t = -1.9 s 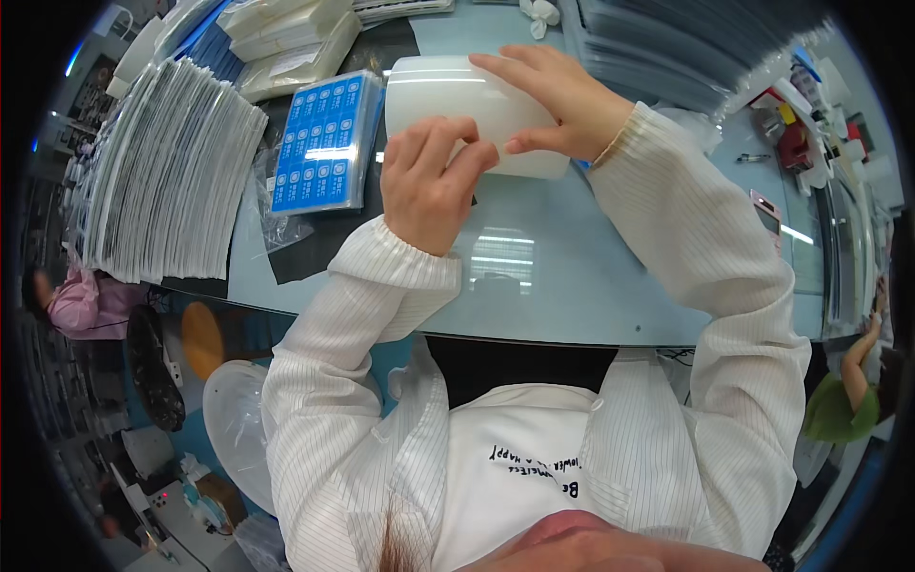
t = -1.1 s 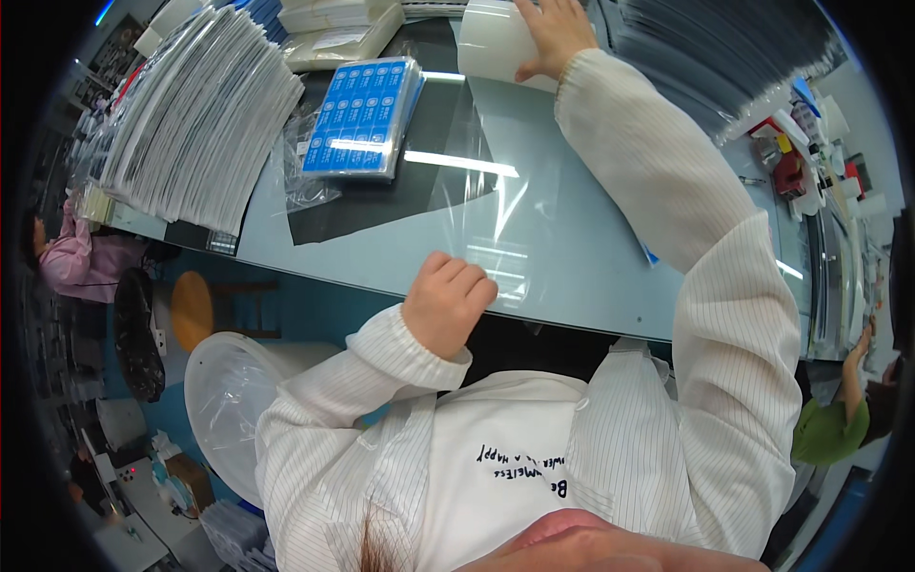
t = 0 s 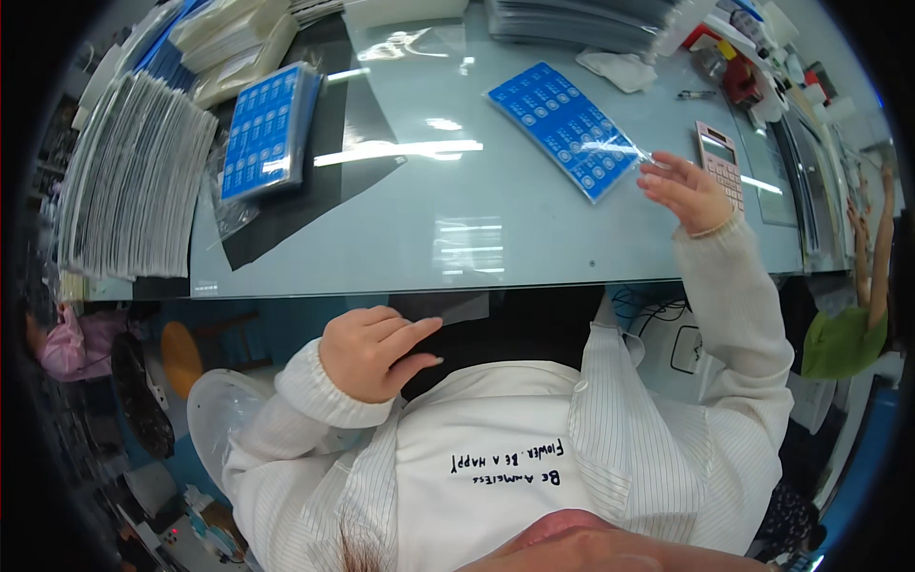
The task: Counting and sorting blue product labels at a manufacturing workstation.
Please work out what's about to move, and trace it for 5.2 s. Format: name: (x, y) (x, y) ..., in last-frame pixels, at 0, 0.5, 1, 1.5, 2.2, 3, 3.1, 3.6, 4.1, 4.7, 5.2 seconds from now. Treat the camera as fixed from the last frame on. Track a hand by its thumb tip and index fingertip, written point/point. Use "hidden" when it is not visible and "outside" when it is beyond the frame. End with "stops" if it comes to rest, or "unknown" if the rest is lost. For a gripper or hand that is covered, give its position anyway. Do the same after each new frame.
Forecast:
thin stack of blue label sheets: (563, 130) (567, 131) (562, 128) (585, 155) (591, 148) (414, 202) (415, 202) (414, 201) (416, 205) (410, 204) (406, 202)
left hand: (428, 358)/(433, 326) (500, 89)/(481, 70) (531, 107)/(478, 77) (537, 155)/(526, 127) (532, 156)/(521, 120) (369, 222)/(322, 171) (372, 224)/(324, 168) (373, 220)/(325, 157) (373, 224)/(325, 155) (367, 224)/(319, 171) (372, 254)/(368, 212)
right hand: (650, 178)/(651, 153) (650, 184)/(635, 178) (649, 185)/(633, 178) (642, 184)/(655, 177) (653, 193)/(659, 183) (471, 194)/(507, 134) (474, 195)/(511, 135) (477, 196)/(507, 128) (472, 200)/(487, 123) (463, 223)/(461, 151) (461, 241)/(457, 189)

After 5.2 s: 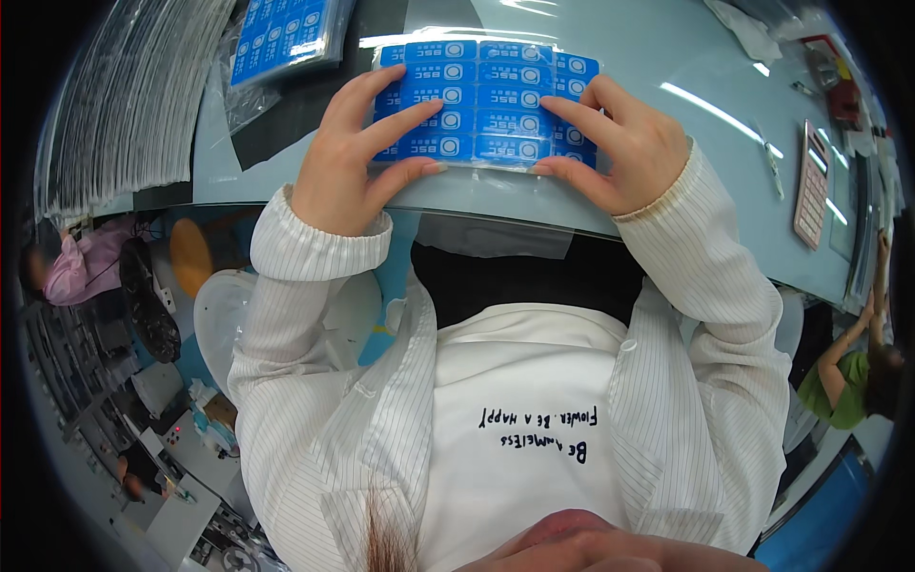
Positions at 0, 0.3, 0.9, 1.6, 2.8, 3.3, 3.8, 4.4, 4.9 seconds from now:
thin stack of blue label sheets: (485, 104) (483, 105) (480, 106) (479, 103) (466, 99) (464, 105) (464, 110) (461, 117) (447, 116)
left hand: (429, 162)/(433, 109) (424, 162)/(431, 112) (418, 164)/(429, 111) (408, 155)/(409, 99) (354, 99)/(371, 78) (389, 103)/(412, 72) (385, 103)/(383, 96) (387, 112)/(368, 110) (376, 105)/(373, 88)
right hand: (548, 167)/(557, 103) (547, 171)/(553, 106) (543, 180)/(553, 118) (554, 223)/(538, 164) (534, 160)/(544, 142) (538, 124)/(540, 109) (527, 110)/(520, 101) (515, 118)/(512, 105) (528, 97)/(505, 65)

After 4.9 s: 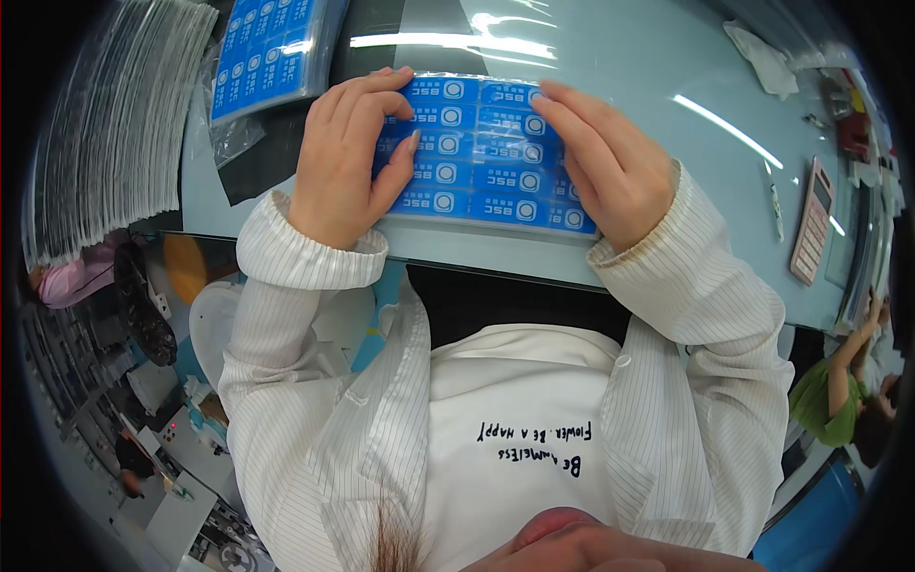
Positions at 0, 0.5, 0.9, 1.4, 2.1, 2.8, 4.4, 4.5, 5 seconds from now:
white craft knife: (773, 200) (773, 200) (773, 200) (773, 200) (773, 200) (762, 180) outside (696, 26) (714, 52)
left hand: (407, 133)/(405, 115) (397, 114)/(408, 92) (421, 135)/(449, 73) (459, 218)/(434, 120) (424, 220)/(418, 119) (435, 205)/(462, 161) (465, 9)/outside outside outside
right hand: (567, 139)/(548, 107) (530, 292)/(535, 143) (527, 271)/(546, 132) (525, 265)/(542, 131) (766, 202)/(801, 182) (771, 211)/(775, 200) (687, 16)/outside (729, 50)/(707, 27) (589, 69)/outside

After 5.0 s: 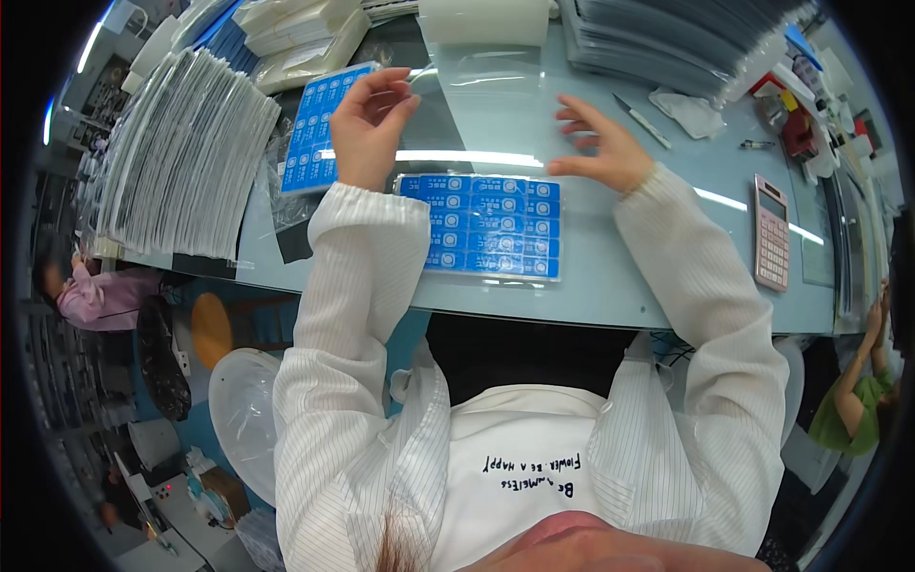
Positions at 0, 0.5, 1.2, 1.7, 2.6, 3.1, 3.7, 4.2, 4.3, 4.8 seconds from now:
left hand: (414, 103)/(406, 79) (376, 122)/(353, 81) (455, 270)/(460, 246) (452, 274)/(431, 259) (419, 281)/(432, 268) (419, 288)/(431, 271) (414, 284)/(430, 269) (413, 285)/(434, 268) (414, 285)/(435, 268) (398, 284)/(424, 268)
right hand: (549, 164)/(556, 98) (504, 123)/(479, 119) (505, 266)/(475, 225) (501, 298)/(472, 255) (511, 303)/(473, 262) unknown

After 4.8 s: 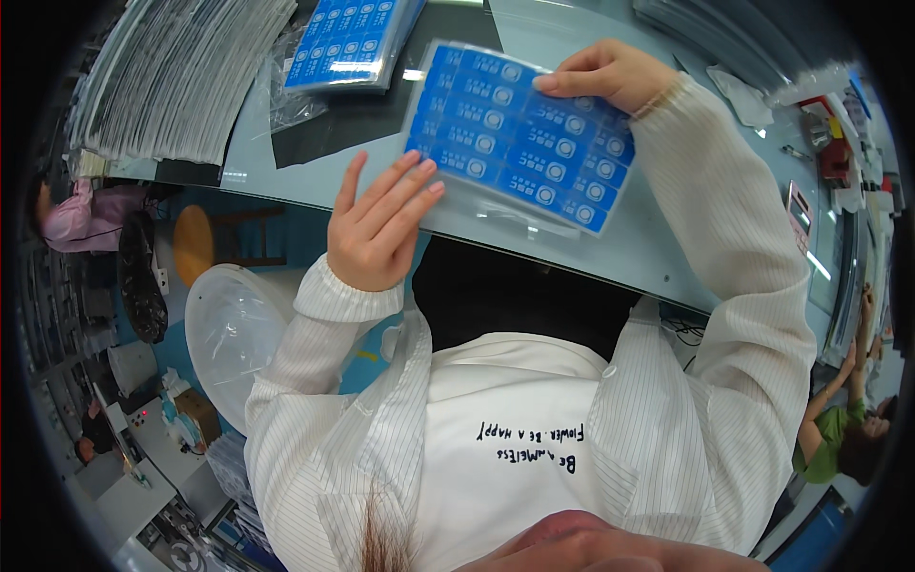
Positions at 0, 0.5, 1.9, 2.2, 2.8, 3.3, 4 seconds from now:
thin stack of blue label sheets: (518, 136) (557, 185) (586, 196) (585, 183) (623, 159) (654, 178) (638, 187)
left hand: (405, 201)/(439, 186) (461, 165)/(482, 161) (506, 178)/(517, 203) (535, 182)/(501, 191) (558, 246)/(567, 273) (602, 191)/(605, 159) (620, 127)/(629, 125)
right hand: (534, 89)/(547, 85) (630, 166)/(606, 176) (654, 181)/(623, 188) (648, 184)/(628, 193) (675, 180)/(654, 181) (696, 217)/(682, 215) (847, 229)/(851, 224)

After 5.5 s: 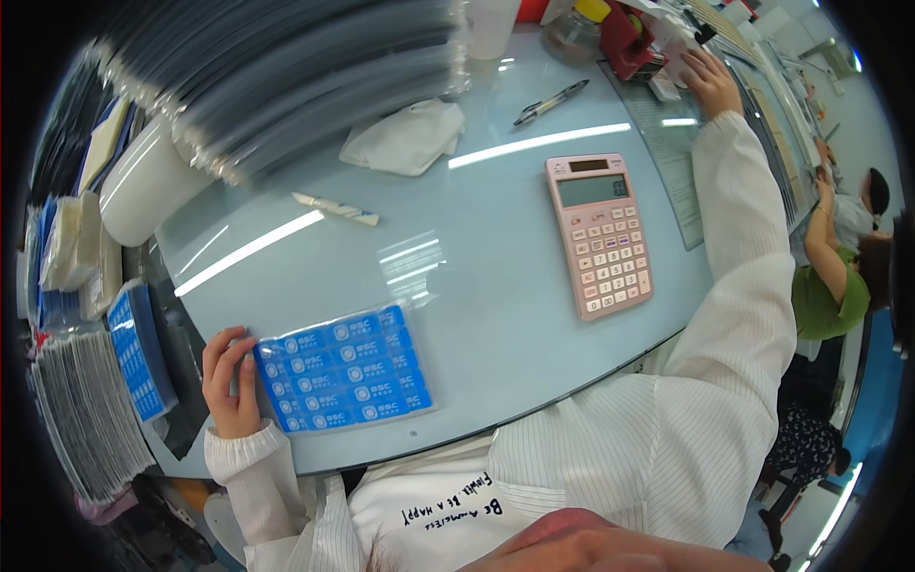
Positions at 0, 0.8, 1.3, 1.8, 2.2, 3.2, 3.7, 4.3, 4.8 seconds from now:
thin stack of blue label sheets: (345, 369) (340, 367) (326, 373) (343, 366) stops
small white sticker: hidden (353, 379) (343, 350) (339, 349) stops
black and clear pen: (550, 103) (550, 103) (550, 103) (550, 103) (558, 101) (597, 95) (466, 388) (520, 361) (416, 356)
empty clear plastic bag: (155, 426) (155, 426) (155, 426) (155, 426) (155, 426) (159, 385) (135, 410) (237, 336) (233, 359)
left hand: (248, 360)/(250, 345) (333, 442)/(332, 415) (334, 444)/(332, 419) (347, 426)/(344, 387) (355, 413)/(345, 365) (137, 379)/(145, 385) (112, 427)/(112, 418) (209, 338)/(211, 325) (325, 436)/(318, 431)
right hand: (690, 78)/(683, 69) (382, 389)/(373, 368) (355, 358)/(355, 336) (366, 358)/(356, 326) (551, 92)/(540, 79) (596, 85)/(607, 41) (659, 500)/(542, 361) (646, 359)/(595, 363) (513, 309)/(491, 342)

